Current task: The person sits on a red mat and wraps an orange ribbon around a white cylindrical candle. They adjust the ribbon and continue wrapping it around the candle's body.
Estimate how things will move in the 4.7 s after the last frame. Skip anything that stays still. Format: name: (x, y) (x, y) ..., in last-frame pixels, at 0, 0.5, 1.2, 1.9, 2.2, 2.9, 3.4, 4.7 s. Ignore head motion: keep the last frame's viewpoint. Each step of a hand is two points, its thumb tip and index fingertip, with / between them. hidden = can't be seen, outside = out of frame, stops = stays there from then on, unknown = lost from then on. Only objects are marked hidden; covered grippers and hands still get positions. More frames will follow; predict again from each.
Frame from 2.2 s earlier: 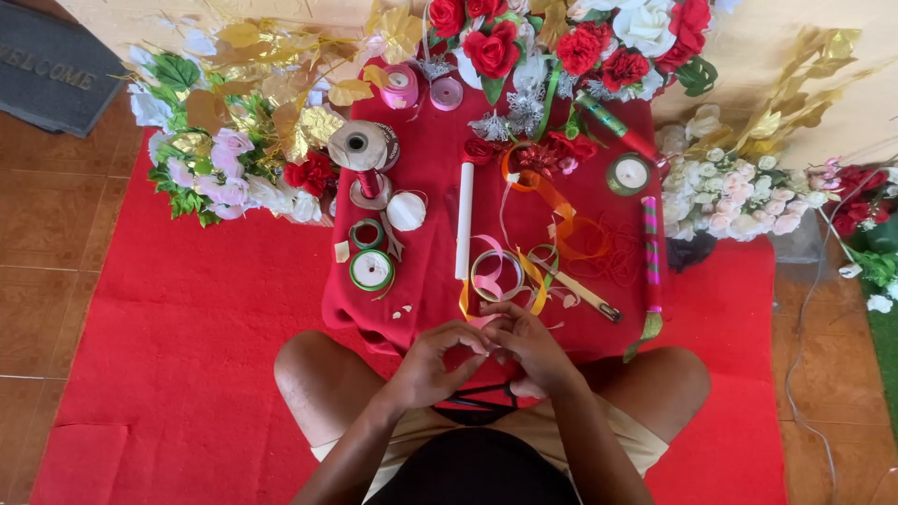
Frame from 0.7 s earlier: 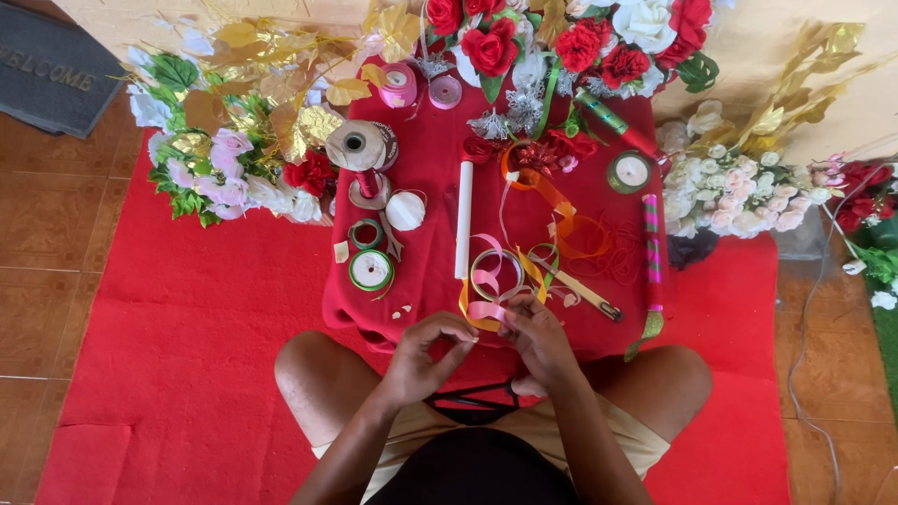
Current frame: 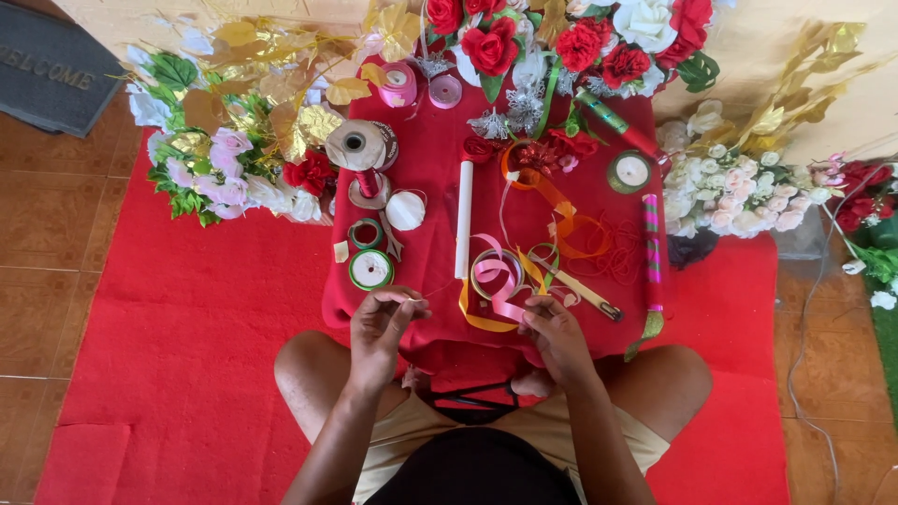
white cylindrical candle tube: (464, 220) (464, 220) (464, 220) (462, 217) (464, 216) (446, 263) (447, 296) (483, 302)
pink satin ribbon: (494, 278) (493, 278) (488, 302) (488, 305) (489, 305) (468, 337) (463, 356) (471, 355)
yellow-orange satin ribbon: (491, 324) (491, 324) (491, 324) (491, 324) (491, 324) (510, 311) (505, 291) (444, 326)
left hand: (411, 304)/(409, 302) (400, 316)/(399, 318) (417, 326)/(414, 297) (469, 217)/(449, 202) (477, 219)/(453, 211) (454, 292)/(451, 264) (457, 330)/(464, 301) (483, 335)/(478, 301)
right hand: (526, 317)/(530, 303) (522, 315)/(525, 303) (496, 374)/(493, 350) (506, 407)/(498, 372) (506, 402)/(499, 359) (511, 336)/(506, 319) (478, 350)/(481, 311) (485, 346)/(488, 315)

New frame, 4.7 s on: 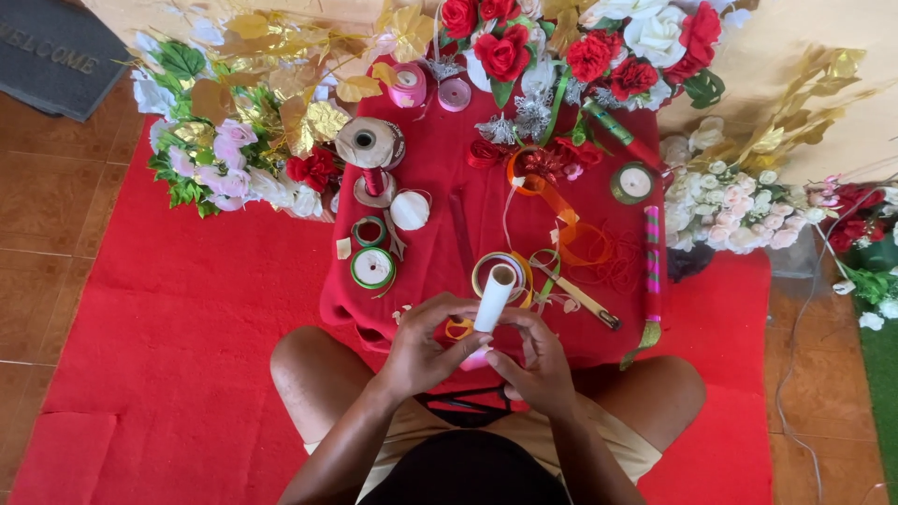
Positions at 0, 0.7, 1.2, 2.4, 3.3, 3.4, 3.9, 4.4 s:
white cylindrical candle tube: (491, 307) (497, 312) (524, 302) (790, 126) (797, 163) (783, 162) (794, 188) (646, 210)
pink satin ribbon: (476, 359) (451, 386) (456, 374) (484, 342) (565, 387) (563, 390) (529, 365) (494, 371)
yellow-orange satin ribbon: (460, 328) (457, 330) (475, 325) (565, 216) (565, 277) (563, 295) (573, 258) (539, 268)
left hand: (489, 339)/(486, 306) (497, 344)/(493, 310) (511, 336)/(515, 302) (663, 258)/(675, 171) (508, 324)/(539, 266) (502, 294)/(526, 250) (559, 293)/(565, 250) (569, 324)/(568, 252)
right hand: (489, 351)/(494, 320) (476, 361)/(485, 315) (496, 353)/(500, 307) (619, 253)/(642, 156) (717, 270)/(703, 166) (698, 261)/(687, 172) (659, 289)/(646, 210) (582, 310)/(572, 242)

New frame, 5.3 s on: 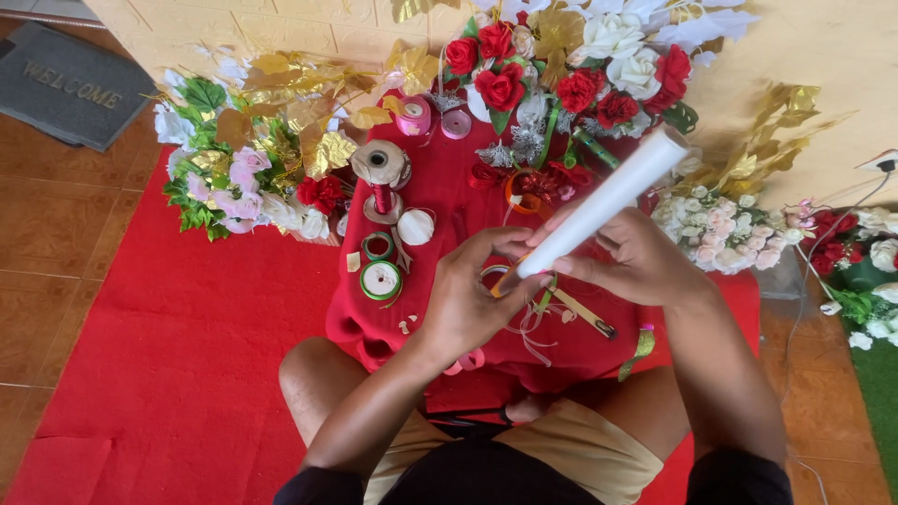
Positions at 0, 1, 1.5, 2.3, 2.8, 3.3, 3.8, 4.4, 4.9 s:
white cylindrical candle tube: (600, 205) (635, 231) (585, 235) (561, 184) (557, 182) (558, 216) (542, 237) (434, 265) (438, 259)
pink satin ribbon: (466, 361) (555, 286) (526, 284) (526, 266) (520, 274) (539, 295) (532, 323) (462, 339) (432, 341)
yellow-orange satin ribbon: (504, 286) (538, 260) (500, 278) (508, 305) (490, 320) (508, 297) (503, 318) (487, 309) (475, 305)
sheer orange ribbon: (551, 225) (551, 225) (551, 225) (551, 225) (551, 225) (551, 225) (560, 229) (564, 231) (593, 239)
left hand: (548, 278)/(531, 232) (539, 286)/(543, 254) (549, 283)/(528, 249) (538, 284)/(534, 249) (532, 286)/(534, 252) (528, 341)/(538, 230) (540, 301)/(532, 248) (451, 298)/(448, 270) (450, 290)/(450, 266)
right hand: (555, 270)/(537, 236) (582, 268)/(576, 236) (547, 271)/(552, 238) (530, 235)/(545, 216) (526, 231)/(541, 204) (535, 260)/(546, 233) (526, 282)/(537, 256) (573, 254)/(571, 249) (617, 213)/(607, 209)

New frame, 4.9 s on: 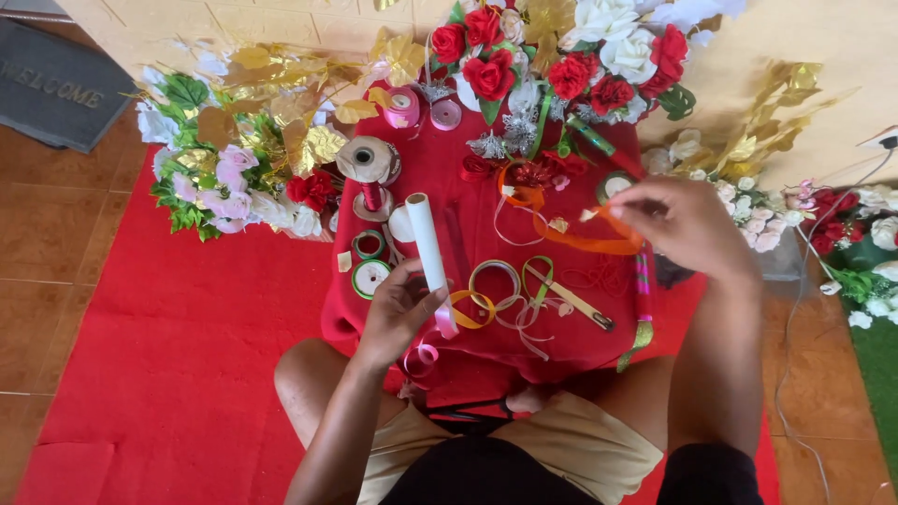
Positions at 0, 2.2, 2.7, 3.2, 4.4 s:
white cylindrical candle tube: (431, 262) (526, 265) (518, 269) (502, 250) (492, 250)
pink satin ribbon: (427, 346) (508, 342) (493, 349) (488, 329) (480, 328)
yellow-orange satin ribbon: (470, 309) (492, 323) (480, 328) (465, 320) (458, 312)
sheer orange ribbon: (589, 241) hidden hidden (788, 220) (664, 430)
thin pale pink ribbon strip: (498, 227) hidden hidden (484, 245) (476, 247)
left hand: (444, 293)/(443, 268) (528, 307)/(538, 278) (514, 310)/(521, 282) (502, 275)/(500, 247) (495, 273)/(487, 219)

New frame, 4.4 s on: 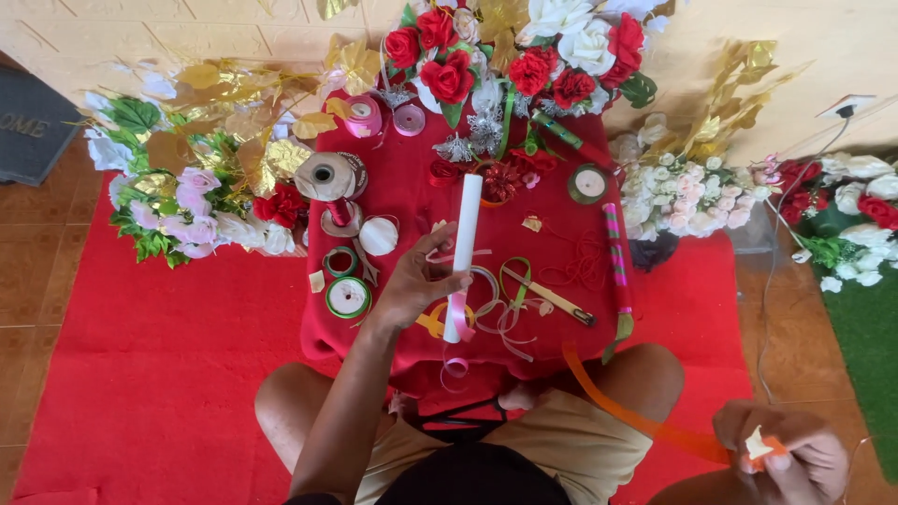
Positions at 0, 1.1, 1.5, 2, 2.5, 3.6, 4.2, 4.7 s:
white cylindrical candle tube: (463, 257) (466, 310) (469, 316) (466, 315) (440, 290) (436, 276) stops
pink satin ribbon: (457, 337) (445, 379) (449, 379) (447, 379) (451, 355) (454, 353) (459, 355) (462, 357)
yellow-orange satin ribbon: (434, 323) (441, 351) (441, 356) (440, 353) (451, 328) (433, 321) (447, 330) (434, 327)
sheer orange ribbon: (645, 424) (516, 362) (497, 356) (492, 354) (488, 381) stops
thin pale pink ribbon strip: (446, 255) (452, 252) (438, 257) (447, 256) (488, 242) stops
left hand: (467, 280)/(455, 225) (463, 342)/(474, 260) (467, 349)/(476, 267) (462, 346)/(468, 268) (449, 314)/(434, 252) (459, 311)/(424, 259) (456, 309)/(419, 256) (455, 331)/(436, 282)
right hand: (775, 456)/(768, 455) (471, 295)/(479, 274) (475, 287)/(475, 281) (470, 279)/(472, 275) (524, 251)/(543, 223) (473, 337)/(474, 341) (471, 342)/(478, 325) (481, 341)/(482, 325)

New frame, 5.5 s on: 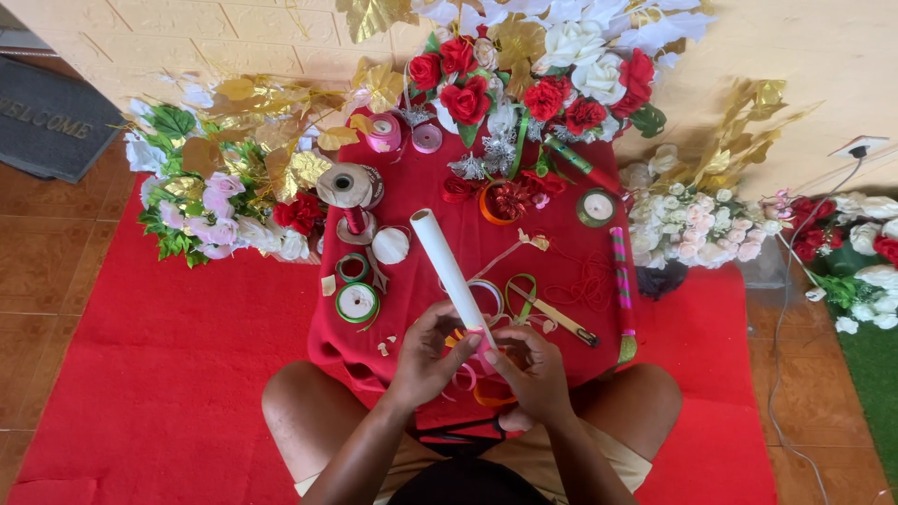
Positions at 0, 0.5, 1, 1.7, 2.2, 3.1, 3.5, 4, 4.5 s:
white cylindrical candle tube: (453, 285) (454, 278) (472, 288) (465, 292) (471, 294) (472, 298) (470, 299) (498, 285) (498, 289)
pink satin ribbon: (476, 361) (463, 362) (481, 361) (472, 361) (472, 364) (472, 370) (468, 371) (460, 357) (465, 334)
sheer orange ribbon: (490, 396) (515, 340) (507, 362) (498, 355) (498, 358) (495, 362) (486, 358) stops
left hand: (475, 342)/(469, 308) (470, 321)/(464, 301) (485, 334)/(476, 306) (475, 337)/(467, 308) (478, 341)/(470, 311) (477, 348)/(469, 310) (476, 351)/(461, 309) (477, 334)/(465, 307) (481, 336)/(466, 305)
right hand: (490, 352)/(493, 337) (517, 347)/(509, 333) (486, 330)/(480, 320) (483, 324)/(478, 317) (478, 327)/(473, 321) (477, 336)/(470, 292) (474, 338)/(469, 290) (486, 323)/(489, 277) (488, 318)/(493, 278)

